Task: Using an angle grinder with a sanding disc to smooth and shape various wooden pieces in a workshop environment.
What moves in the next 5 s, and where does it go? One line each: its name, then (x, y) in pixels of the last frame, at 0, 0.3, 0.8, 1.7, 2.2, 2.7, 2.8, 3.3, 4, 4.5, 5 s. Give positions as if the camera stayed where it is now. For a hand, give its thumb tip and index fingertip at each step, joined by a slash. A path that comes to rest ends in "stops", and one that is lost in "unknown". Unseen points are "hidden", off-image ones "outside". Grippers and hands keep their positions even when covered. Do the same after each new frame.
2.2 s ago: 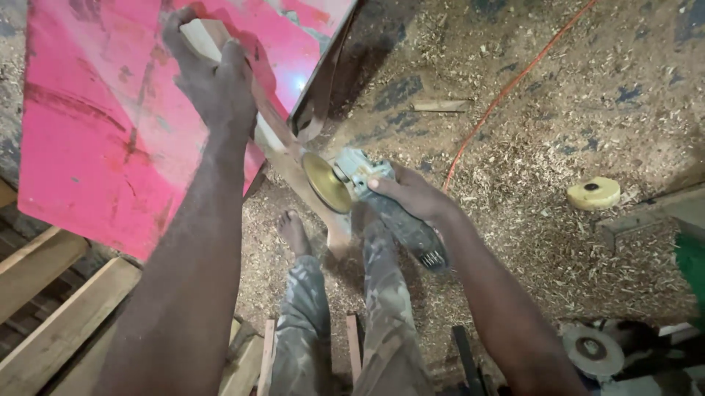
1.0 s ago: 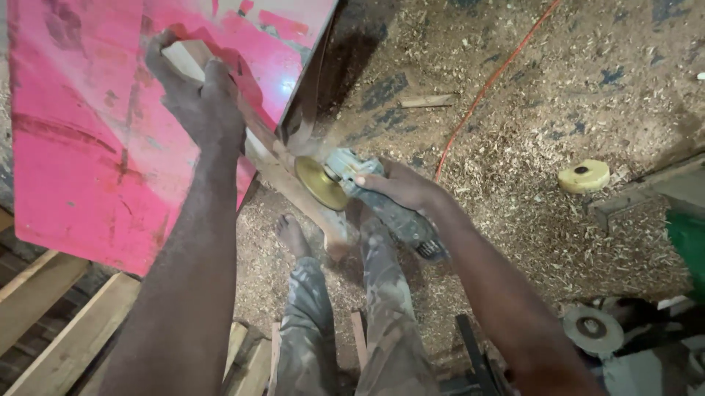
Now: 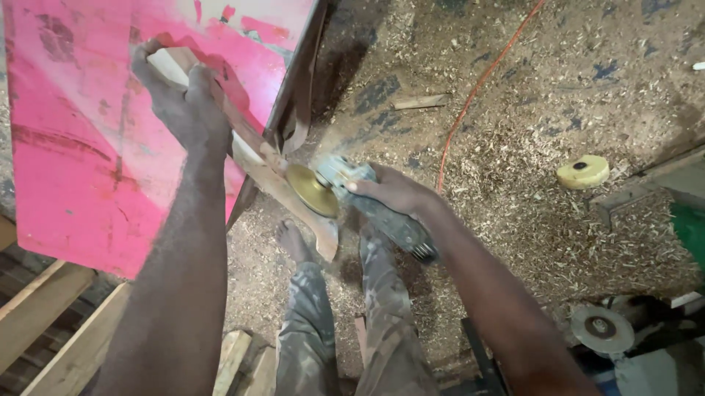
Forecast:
angle grinder with yellow sanding disc: (360, 202) (358, 201) (356, 203) (355, 196) (389, 233) (357, 199) (344, 187) (391, 235) (470, 280) (458, 266) (182, 305)
curved wooden piece: (253, 154) (256, 151) (251, 151) (250, 148) (250, 149) (249, 153) (245, 151) (252, 150) (234, 156) (136, 180) (156, 169)
left hand: (198, 72)/(158, 41) (198, 71)/(158, 37) (200, 77)/(160, 41) (199, 76)/(160, 43) (199, 72)/(155, 39) (197, 80)/(157, 49) (195, 79)/(155, 51) (202, 73)/(161, 41) (119, 137)/(91, 119) (114, 214)/(94, 222) (257, 259)/(252, 229)
right hand: (349, 185)/(358, 175) (343, 184)/(351, 175) (345, 186)/(357, 172) (349, 183)/(356, 174) (377, 220)/(382, 201) (346, 182)/(357, 167) (334, 172)/(345, 158) (379, 219)/(387, 207) (480, 266)/(459, 259) (454, 267)/(451, 237) (182, 327)/(185, 285)

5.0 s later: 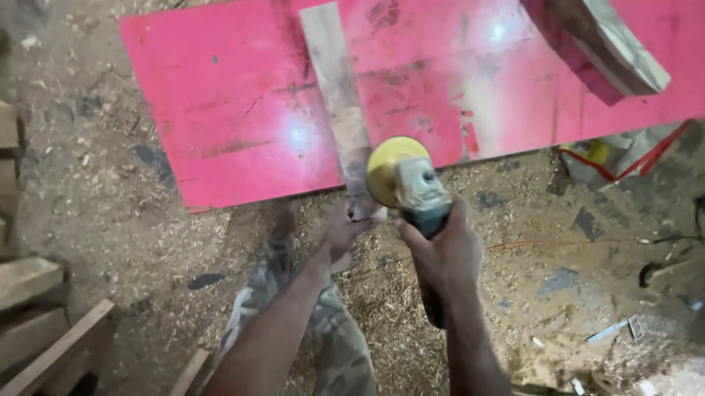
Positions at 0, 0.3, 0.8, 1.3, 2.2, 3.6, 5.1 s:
angle grinder with yellow sanding disc: (420, 209) (378, 190) (387, 194) (384, 179) (372, 66) (379, 124) (390, 151)
curved wooden piece: (343, 112) (358, 121) (367, 127) (363, 122) (364, 129) (369, 128) (377, 128)
left hand: (380, 221)/(362, 201) (378, 235)/(371, 218) (384, 241)/(374, 226) (381, 237)/(372, 221) (382, 234)/(373, 223) (385, 238)/(379, 226) (393, 246)/(386, 234)
right hand: (401, 223)/(449, 199) (363, 212)/(408, 175) (368, 216)/(414, 177) (363, 199)/(409, 157) (354, 98)/(403, 53) (362, 151)/(409, 109) (374, 178)/(419, 135)

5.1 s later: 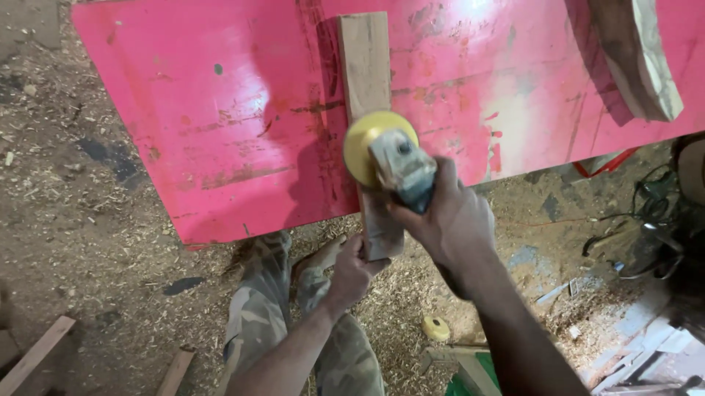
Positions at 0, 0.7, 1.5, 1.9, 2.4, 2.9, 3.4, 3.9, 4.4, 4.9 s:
angle grinder with yellow sanding disc: (405, 179) (416, 182) (469, 320) (435, 311) (414, 319) (373, 272) (383, 266) (409, 235) (386, 270) (336, 306)
curved wooden piece: (372, 136) (365, 126) (339, 121) (369, 113) (351, 99) (368, 103) (368, 118) (366, 115) (369, 117) (362, 112)
left hand: (390, 261)/(380, 247) (388, 253)/(378, 236) (347, 207)/(349, 205) (398, 193)/(370, 183) (357, 99)/(338, 58) (373, 98)/(355, 69) (373, 105)/(349, 73) (373, 106)/(349, 75) (375, 108)/(355, 78) (366, 106)/(349, 77)
right hand: (390, 208)/(435, 163) (402, 212)/(445, 170) (456, 337)/(479, 325) (431, 319)/(440, 309) (421, 309)/(411, 301) (393, 259)/(373, 259) (400, 244)/(377, 248) (422, 212)/(400, 223) (405, 247)/(380, 251) (359, 280)/(334, 285)

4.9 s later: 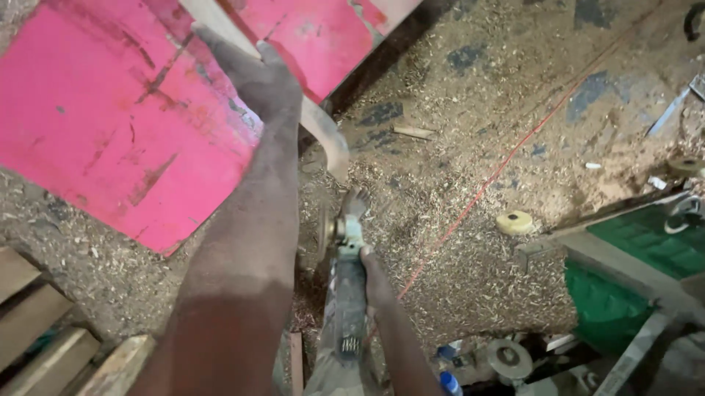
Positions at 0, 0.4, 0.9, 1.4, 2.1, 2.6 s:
angle grinder with yellow sanding disc: (348, 280) (364, 251) (397, 195) (376, 237) (350, 261) (390, 186)
curved wooden piece: (253, 55) (247, 57) (241, 68) stops
left hand: (260, 43)/(193, 28) (254, 46)/(182, 32) (248, 55)/(177, 40) (252, 59)/(180, 39) (243, 62)/(179, 38) (246, 60)/(178, 38)
right hand: (368, 246)/(346, 257) (384, 220)/(361, 227) (391, 156)/(382, 174) (382, 201)/(365, 214) (368, 232)/(344, 242) (382, 157)/(373, 169)

